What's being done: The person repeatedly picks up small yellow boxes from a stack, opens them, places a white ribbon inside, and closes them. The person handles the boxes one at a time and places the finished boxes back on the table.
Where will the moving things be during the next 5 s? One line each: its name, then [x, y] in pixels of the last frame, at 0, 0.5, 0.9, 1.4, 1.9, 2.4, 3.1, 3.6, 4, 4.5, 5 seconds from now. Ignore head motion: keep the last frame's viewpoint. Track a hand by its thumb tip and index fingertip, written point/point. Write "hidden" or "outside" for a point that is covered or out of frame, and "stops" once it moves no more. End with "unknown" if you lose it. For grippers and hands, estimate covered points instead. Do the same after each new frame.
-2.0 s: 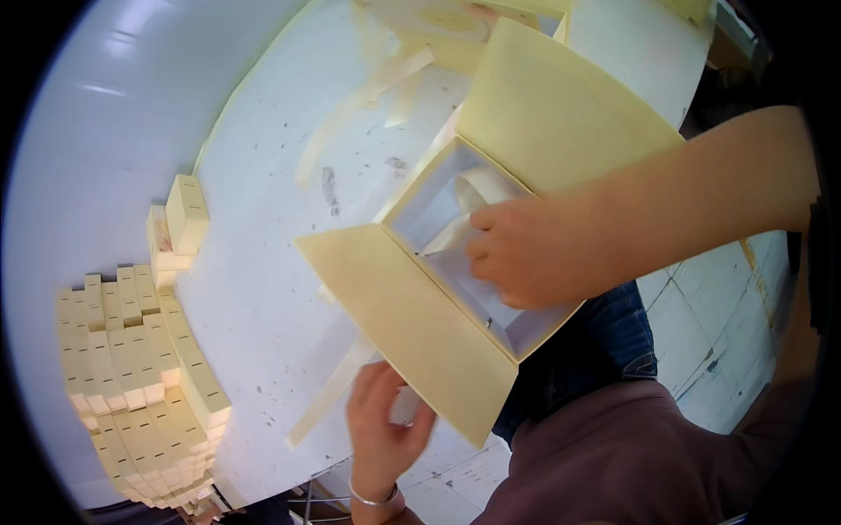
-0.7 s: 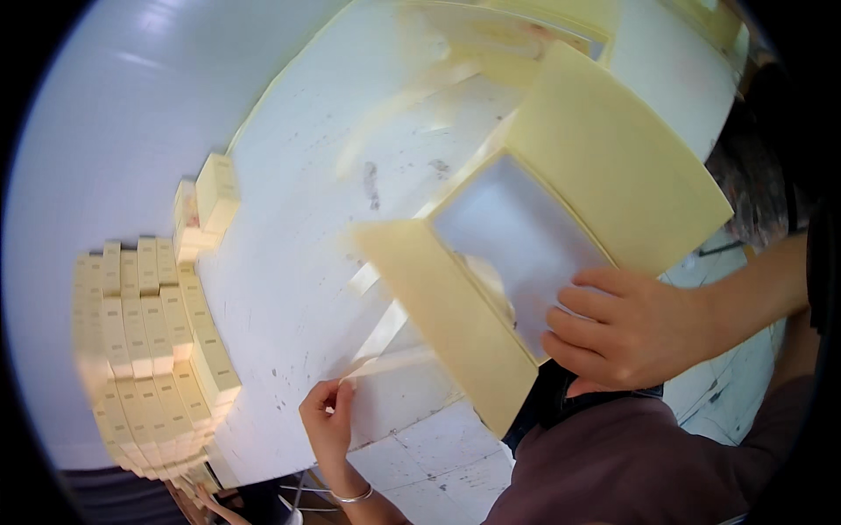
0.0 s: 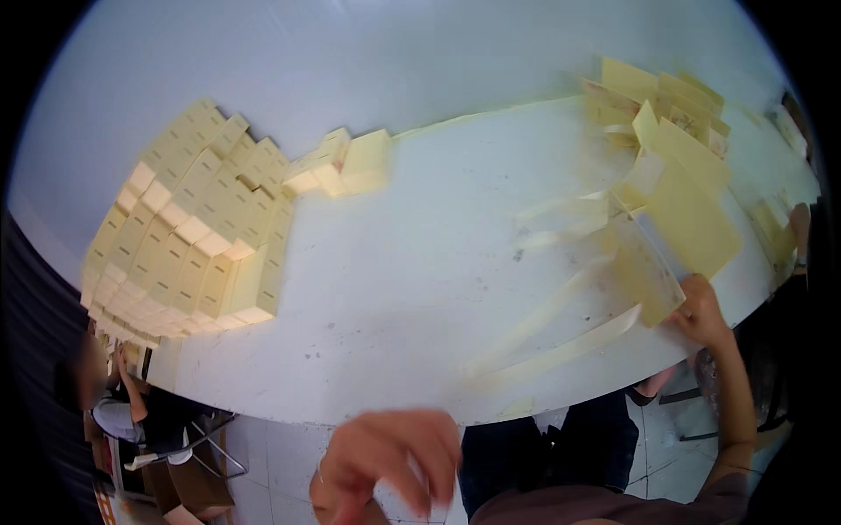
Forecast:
yellow gift box: [661, 245] [641, 214] [648, 229] stops
yellow gift box: [368, 161] [368, 161] [366, 156] [421, 255] [498, 325] [498, 324] [474, 355] [507, 354] [515, 358] [535, 360] [541, 361]
white satin ribbon: hidden hidden hidden hidden hidden hidden [469, 361] [469, 361] [521, 369] [541, 372] [559, 376]
left hand: [368, 515]/[412, 488] [373, 440]/[427, 420] [385, 175]/[352, 168] [363, 242]/[396, 250] [435, 308]/[414, 282] [476, 338]/[446, 307] [328, 316]/[372, 337] [492, 435]/[480, 413] [447, 330]/[440, 322] [448, 361]/[453, 350] [452, 367]/[454, 351]
right hand: [661, 321]/[673, 311] [656, 296]/[662, 270] [607, 371]/[610, 354] [601, 384]/[593, 362] unknown

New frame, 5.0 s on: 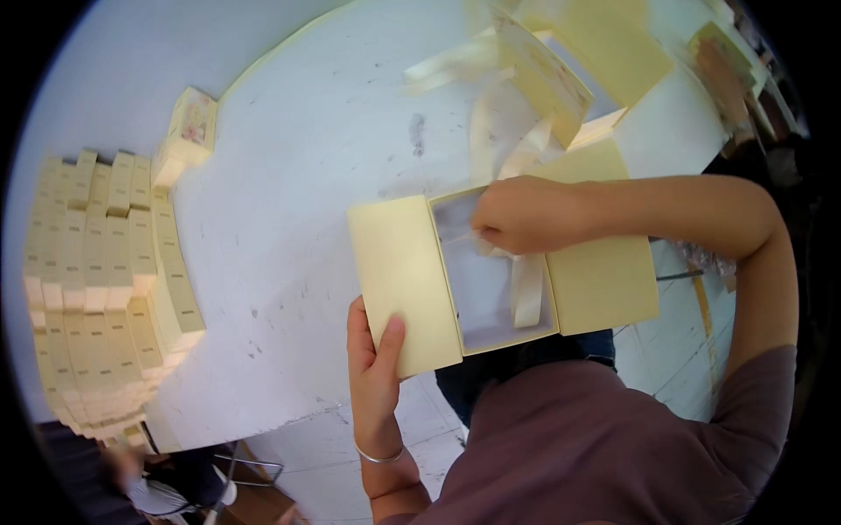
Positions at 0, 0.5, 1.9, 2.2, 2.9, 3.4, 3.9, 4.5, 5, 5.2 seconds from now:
yellow gift box: [494, 269] [484, 271] [482, 254] [476, 253] [479, 254] [477, 258] [475, 259] [483, 257] [573, 176] [613, 100]
white satin ribbon: [519, 269] [500, 286] [472, 284] [475, 249] [478, 237] [477, 241] [475, 241] [325, 284] [481, 188] [488, 145]
left hand: [393, 315]/[387, 292] [358, 312]/[361, 290] [290, 341]/[294, 304] [388, 373]/[398, 328] [413, 365]/[406, 334] [434, 335]/[425, 315] [417, 323]/[411, 307] [332, 342]/[282, 284] [448, 219]/[449, 207] [425, 177]/[403, 139]
right hand: [491, 237]/[500, 237] [475, 237]/[480, 239] [479, 268]/[461, 259] [488, 326]/[478, 332] [484, 300]/[484, 297] [480, 310]/[481, 306] [469, 310]/[475, 305] [509, 278]/[474, 268] [579, 186]/[533, 156] [598, 103]/[575, 84]

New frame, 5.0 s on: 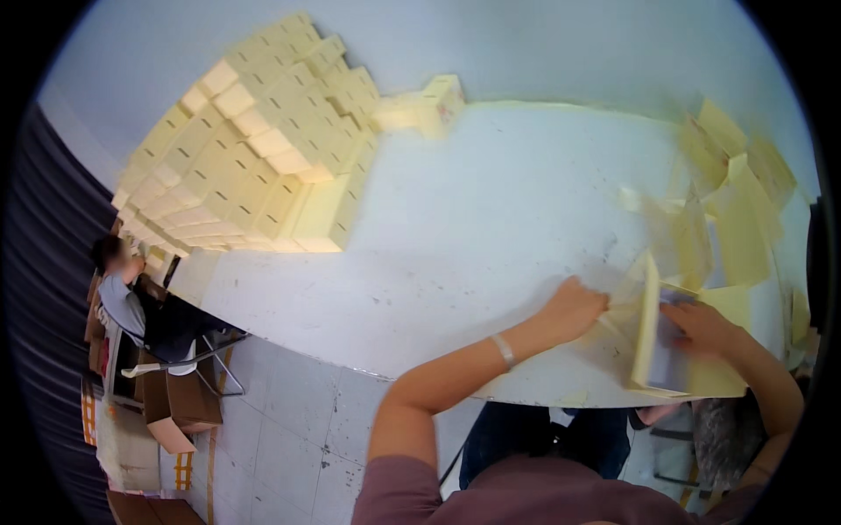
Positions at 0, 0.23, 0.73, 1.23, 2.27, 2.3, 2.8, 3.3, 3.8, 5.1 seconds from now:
yellow gift box: [677, 339] [728, 301] [761, 294] stops
yellow gift box: [443, 102] [443, 102] [444, 98] [530, 243] [583, 351] [575, 348] [584, 344] [589, 327] [604, 328] [599, 332]
white satin ribbon: [620, 308] [641, 283] [701, 283] stops
white satin ribbon: hidden hidden hidden hidden hidden hidden hidden hidden [595, 326] [598, 347]
left hand: [590, 314]/[595, 307] [595, 276]/[596, 240] [449, 117]/[410, 101] [482, 220]/[489, 234] [557, 340]/[558, 299] [554, 335]/[555, 295] [545, 313]/[536, 306] [530, 334]/[537, 326] [534, 346]/[537, 331] [534, 350]/[529, 328]
right hand: [678, 346]/[664, 308] [718, 297]/[712, 275] [605, 405]/[618, 379] [606, 401]/[614, 380] outside outside [571, 352]/[582, 302] [571, 266]/[575, 246] [638, 298]/[634, 285] [594, 335]/[588, 337]

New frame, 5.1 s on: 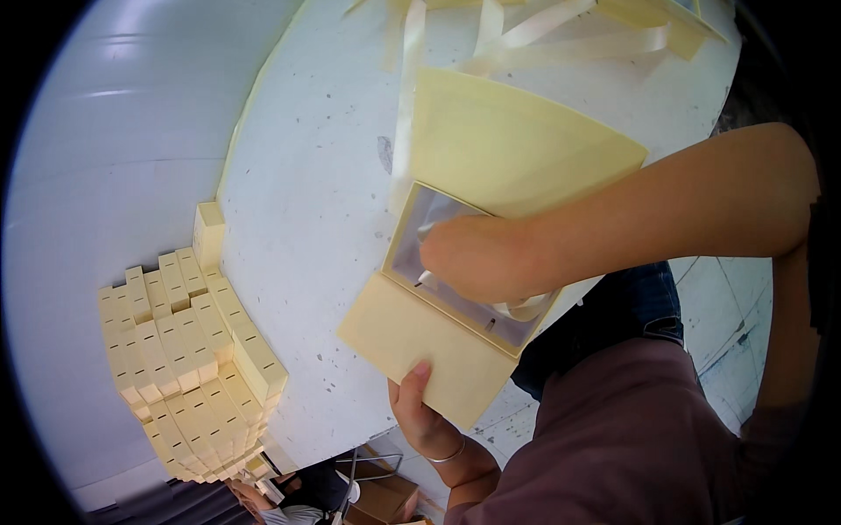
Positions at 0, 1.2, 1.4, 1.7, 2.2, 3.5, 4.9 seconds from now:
yellow gift box: [473, 266] [478, 268] [483, 257] [483, 269] [497, 257] [477, 270] [472, 265]
white satin ribbon: [486, 286] [504, 288] [506, 284] [447, 241] [446, 249] [478, 308] [409, 363]
left hand: [419, 365]/[410, 330] [439, 332]/[418, 310] [440, 307]/[425, 293] [347, 393]/[347, 392] [451, 315]/[428, 291] [445, 394]/[416, 343] [394, 390]/[390, 390]
right hand: [473, 272]/[471, 276] [449, 277]/[454, 279] [441, 277]/[450, 275] [433, 205]/[440, 206] [448, 203]/[453, 200] [478, 308]/[487, 312] [495, 291]/[469, 266]

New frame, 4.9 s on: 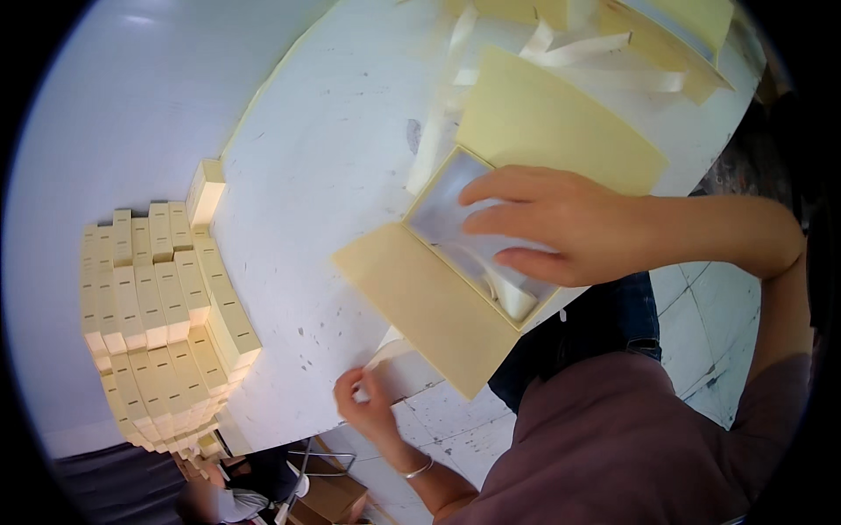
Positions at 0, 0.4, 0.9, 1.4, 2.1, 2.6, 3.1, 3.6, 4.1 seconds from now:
yellow gift box: [489, 236] [485, 239] [499, 222] [648, 24] [690, 45] stops
yellow gift box: [234, 335] [234, 335] [234, 335] [234, 335] [230, 338] [242, 331] [426, 280] [441, 265] [463, 276]
white satin ribbon: [390, 348] [407, 325] [435, 328] [563, 84] stops
left hand: [372, 375]/[367, 373] [457, 351]/[407, 316] [415, 356]/[415, 350] outside [251, 327]/[225, 331] [266, 339]/[246, 332] [389, 321]/[373, 300] [433, 285]/[399, 238] [425, 330]/[423, 294]
right hand: [507, 264]/[486, 237] [529, 319]/[501, 269] [526, 256]/[539, 227] [694, 36]/[688, 25] [523, 272]/[504, 267] [520, 288]/[496, 275] [510, 324]/[466, 279] [471, 260]/[442, 170] [385, 241]/[391, 205]

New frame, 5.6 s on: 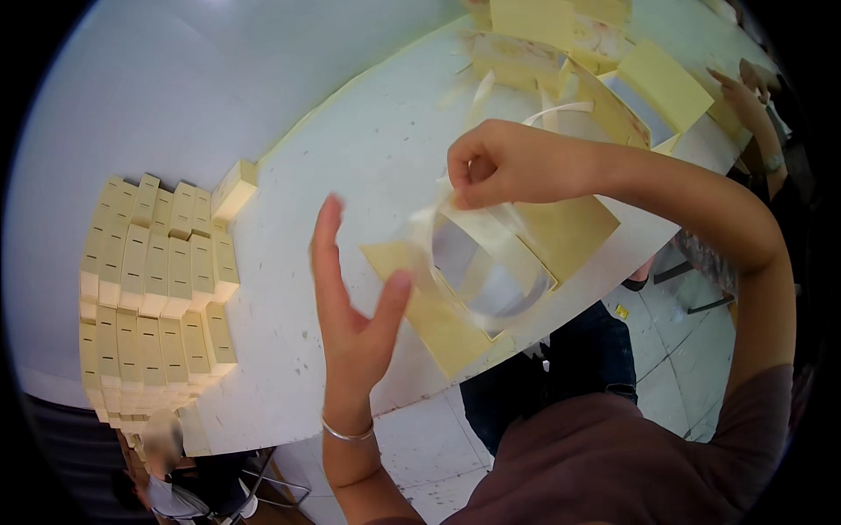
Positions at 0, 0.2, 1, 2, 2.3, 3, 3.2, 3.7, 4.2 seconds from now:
yellow gift box: [489, 269] [489, 269] [489, 269] [472, 275] [470, 277] [477, 275] [476, 276] [472, 280] [468, 285]
white satin ribbon: [476, 243] [454, 205] [463, 223] [482, 287] [479, 290] [485, 300] stops
left hand: [403, 268]/[336, 204] [427, 228]/[402, 181] [443, 244]/[435, 243] [367, 279]/[350, 250] [388, 297]/[360, 244] [387, 297]/[372, 253] [387, 298]/[373, 253] [382, 301]/[368, 256] [387, 268]/[389, 256]
right hand: [460, 203]/[479, 196] [465, 138]/[482, 139] [483, 158]/[480, 159] [454, 250]/[445, 258] [456, 253]/[452, 260] [465, 258]/[466, 264] [464, 258]/[467, 265] [467, 259]/[468, 266] [445, 267]/[441, 268]

